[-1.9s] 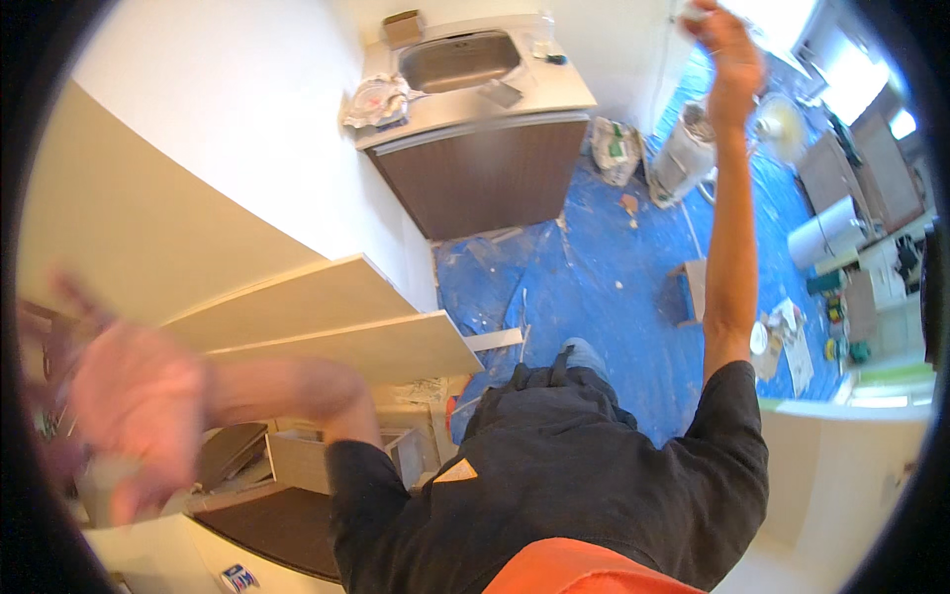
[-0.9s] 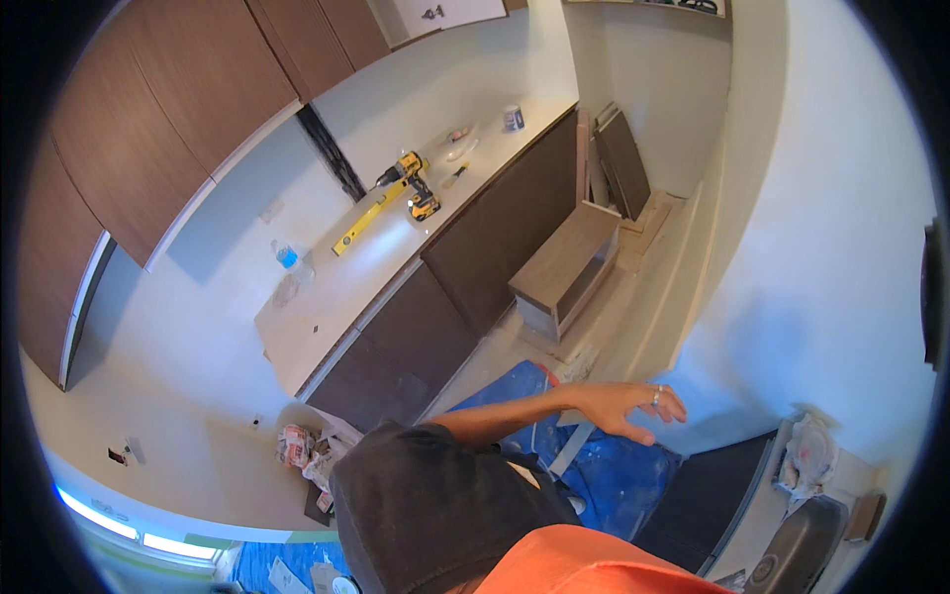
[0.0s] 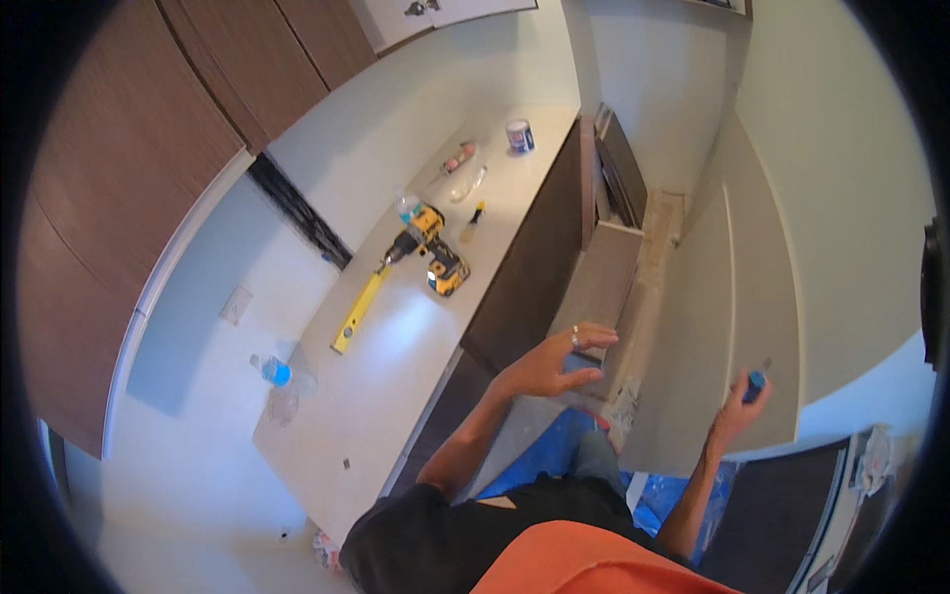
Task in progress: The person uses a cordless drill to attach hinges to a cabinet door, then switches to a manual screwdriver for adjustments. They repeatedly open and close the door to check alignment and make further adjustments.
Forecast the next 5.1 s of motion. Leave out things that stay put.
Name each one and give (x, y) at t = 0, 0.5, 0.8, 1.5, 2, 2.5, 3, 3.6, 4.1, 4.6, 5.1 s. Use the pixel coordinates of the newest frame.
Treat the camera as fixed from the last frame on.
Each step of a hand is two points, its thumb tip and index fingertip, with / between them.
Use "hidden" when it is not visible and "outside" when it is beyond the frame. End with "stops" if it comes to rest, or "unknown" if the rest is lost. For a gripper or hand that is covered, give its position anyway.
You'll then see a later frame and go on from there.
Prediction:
blue-handled stubby screwdriver: (756, 385) (570, 21) outside (376, 53) (384, 60) (388, 76) (430, 71) (464, 83) (494, 96) (417, 92) (504, 90)
wide wood-grain cabinet door with white inside: (478, 9) (478, 9) outside (391, 0) outside outside outside outside outside outside outside
narrow wood-grain cabinet door with white inside: (330, 39) (330, 39) (330, 39) (330, 39) (330, 39) (330, 39) (330, 39) (330, 39) (330, 39) (330, 39) outside
left hand: (597, 379)/(613, 340) (498, 271)/(491, 247) (484, 277)/(473, 257) (517, 254)/(501, 236) (527, 243)/(514, 224) (529, 204)/(519, 184) (426, 97)/(422, 84) (349, 36)/(340, 10) (348, 38)/(342, 21) (307, 29)/(295, 24) (315, 20)/outside
right hand: (745, 369)/(751, 374) (555, 21)/(563, 9) (521, 0)/(526, 1) (369, 56)/(379, 39) (374, 57)/(383, 51) (380, 51)/(376, 61) (433, 36)/(425, 43) (530, 25)/(521, 33) (480, 57)/(479, 60) (406, 72)/(415, 77) (490, 49)/(492, 53)

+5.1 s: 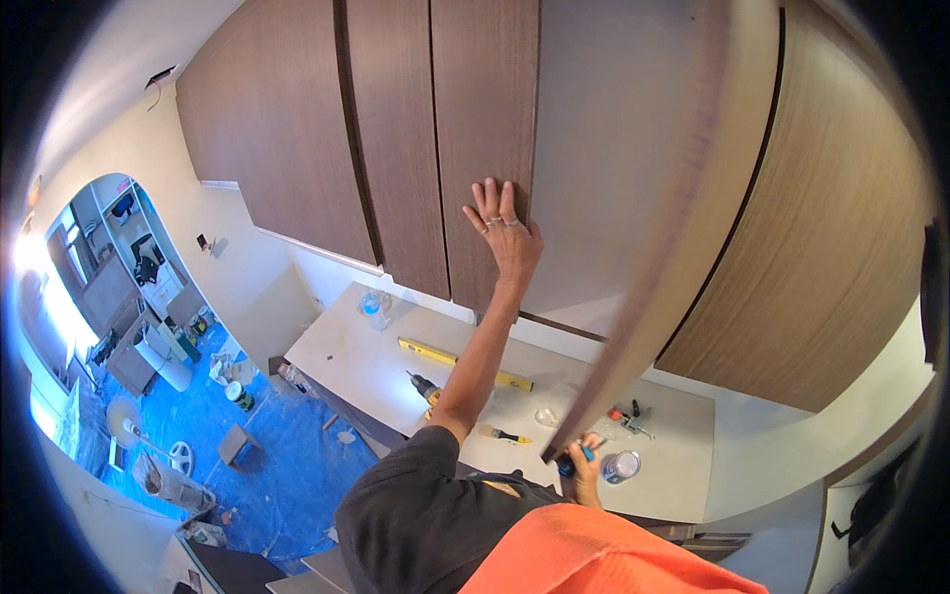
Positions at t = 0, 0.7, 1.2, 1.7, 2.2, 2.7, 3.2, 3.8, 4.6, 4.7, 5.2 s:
blue-handled stubby screwdriver: (576, 459) (552, 461) (539, 462) (543, 29) hidden hidden hidden (518, 7) hidden hidden hidden
wide wood-grain cabinet door with white inside: (690, 208) (773, 254) (716, 172) stops
narrow wood-grain cabinet door with white inside: (484, 134) (424, 150) (415, 133) (407, 131) stops
left hand: (529, 219)/(510, 181) (431, 255)/(405, 208) (417, 262)/(391, 213) (424, 243)/(395, 214) stops
right hand: (572, 444)/(585, 445) (637, 477)/(625, 477) (532, 466)/(537, 463) (528, 27)/(539, 14) outside outside outside outside outside outside outside

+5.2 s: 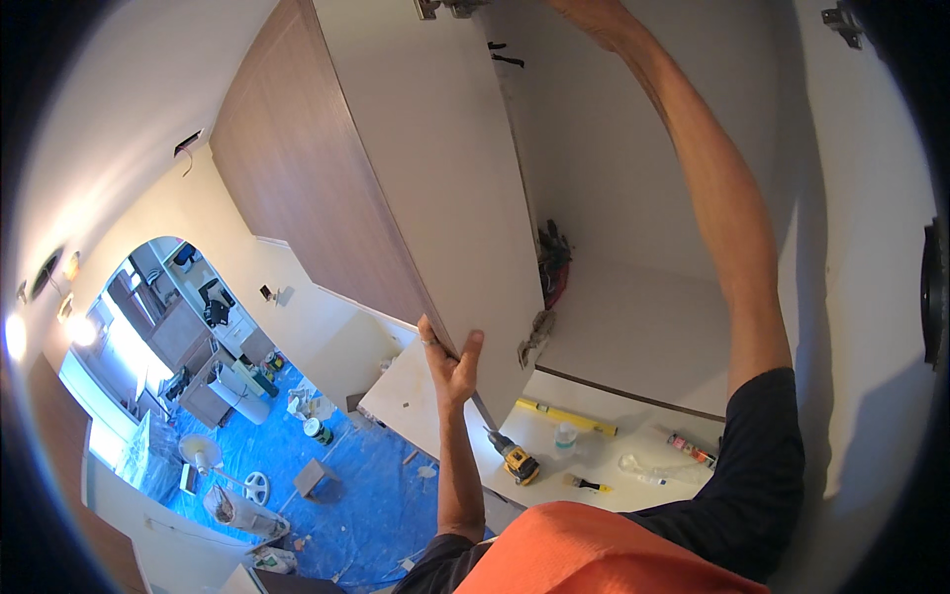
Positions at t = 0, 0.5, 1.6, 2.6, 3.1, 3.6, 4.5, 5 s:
narrow wood-grain cabinet door with white inside: (442, 190) (440, 192) (446, 190) (444, 192) (447, 189) (472, 197) (590, 190) (546, 270)
left hand: (477, 332)/(446, 307) (477, 334)/(445, 309) (478, 332)/(446, 307) (479, 332)/(446, 306) (479, 333)/(447, 307) (493, 330)/(462, 293) (612, 316)/(588, 277) (582, 339)/(543, 282)
right hand: outside outside outside outside outside outside outside outside/(633, 7)

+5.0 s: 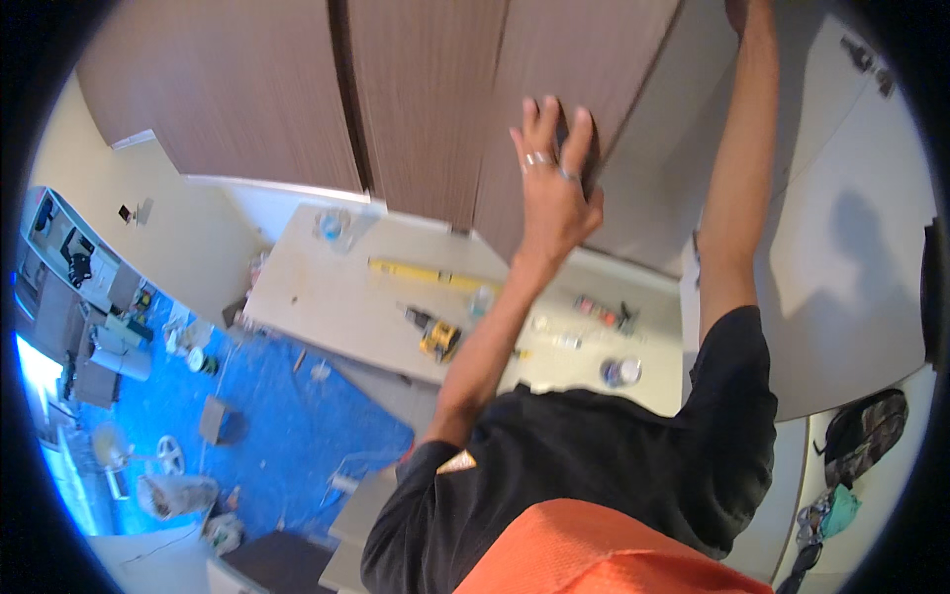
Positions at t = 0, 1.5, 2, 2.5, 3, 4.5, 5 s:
blue-handled stubby screwdriver: hidden (595, 118) (587, 168) (572, 187) (565, 197) (531, 188) (534, 190)
narrow wood-grain cabinet door with white inside: (564, 104) (443, 8) outside outside outside (424, 122) (420, 128)
left hand: (581, 183)/(580, 112) (475, 179)/(429, 138) (476, 181)/(426, 143) (461, 186)/(412, 149) (456, 195)/(409, 164) (480, 179)/(378, 131) (473, 185)/(362, 136)
right hand: outside (595, 118)/(591, 116) (583, 169)/(586, 162) (569, 193)/(575, 183) (564, 207)/(570, 192) (525, 190)/(525, 177) (528, 191)/(528, 180)

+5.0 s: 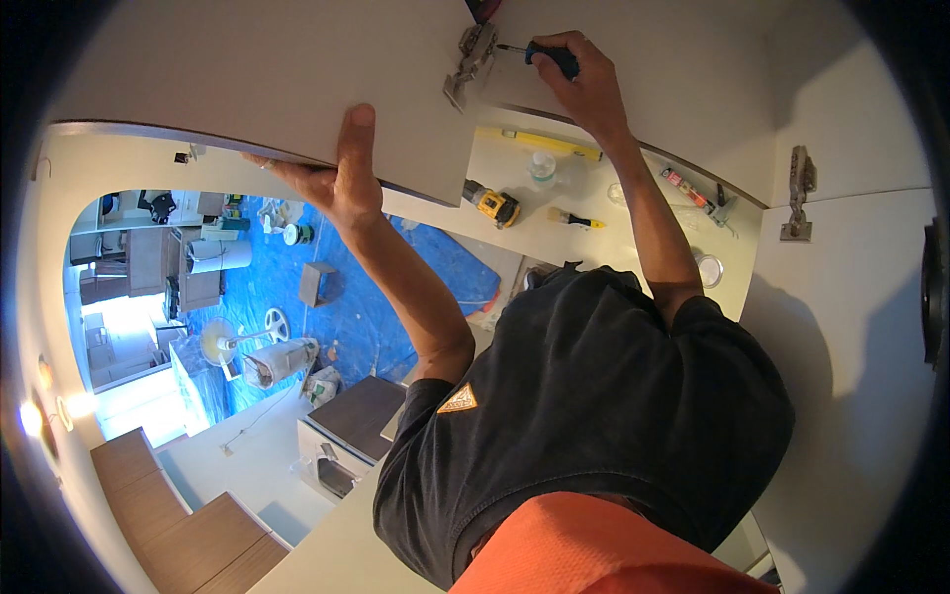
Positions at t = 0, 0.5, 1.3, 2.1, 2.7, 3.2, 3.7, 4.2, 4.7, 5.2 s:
right hand: (534, 60)/(538, 43) (536, 56)/(540, 39) (528, 64)/(531, 57) (542, 69)/(547, 56) (546, 61)/(546, 51) (537, 74)/(539, 57) (535, 67)/(546, 48) (536, 71)/(545, 56) (537, 76)/(543, 62) (532, 74)/(537, 63)

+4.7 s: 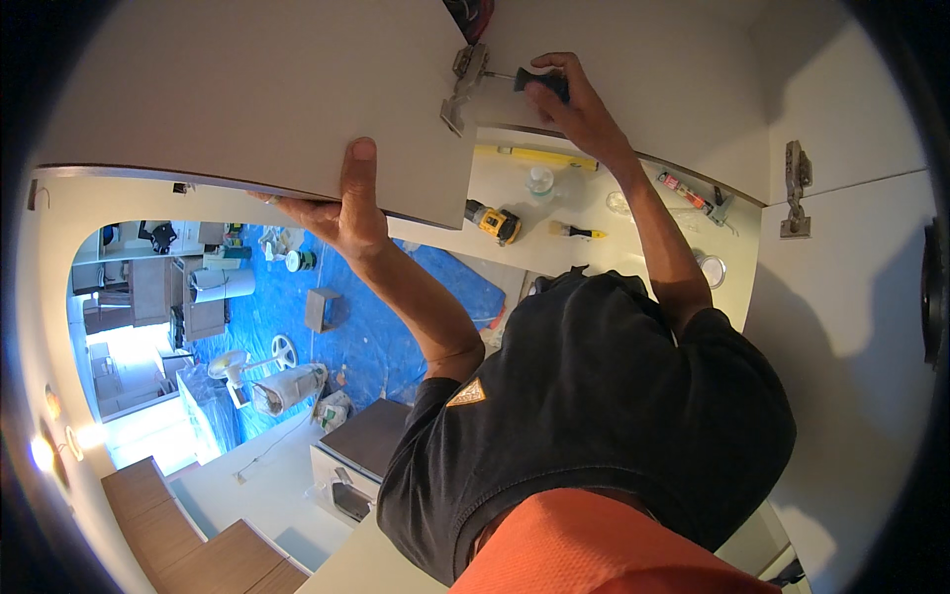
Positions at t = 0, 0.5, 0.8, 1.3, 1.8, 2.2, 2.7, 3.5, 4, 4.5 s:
blue-handled stubby screwdriver: (534, 82) (533, 81) (531, 83) (524, 88) (523, 84) (569, 75) hidden hidden hidden hidden
narrow wood-grain cabinet door with white inside: (270, 94) (274, 96) (273, 94) (265, 105) (271, 103) (404, 102) (478, 15) hidden hidden outside
left hand: (375, 143)/(232, 153) (372, 147)/(240, 148) (374, 145)/(231, 152) (366, 147)/(238, 154) (374, 138)/(249, 139) (440, 103)/(338, 59) (557, 42)/outside (590, 26)/outside (623, 21)/outside (591, 32)/outside
right hand: (531, 94)/(536, 79) (526, 92)/(530, 80) (524, 95)/(526, 77) (522, 98)/(506, 75) (513, 93)/(501, 73) (550, 85)/(546, 57) (607, 85)/(616, 58) (600, 81)/(613, 55) (613, 84)/(626, 64) (620, 80)/(632, 67)

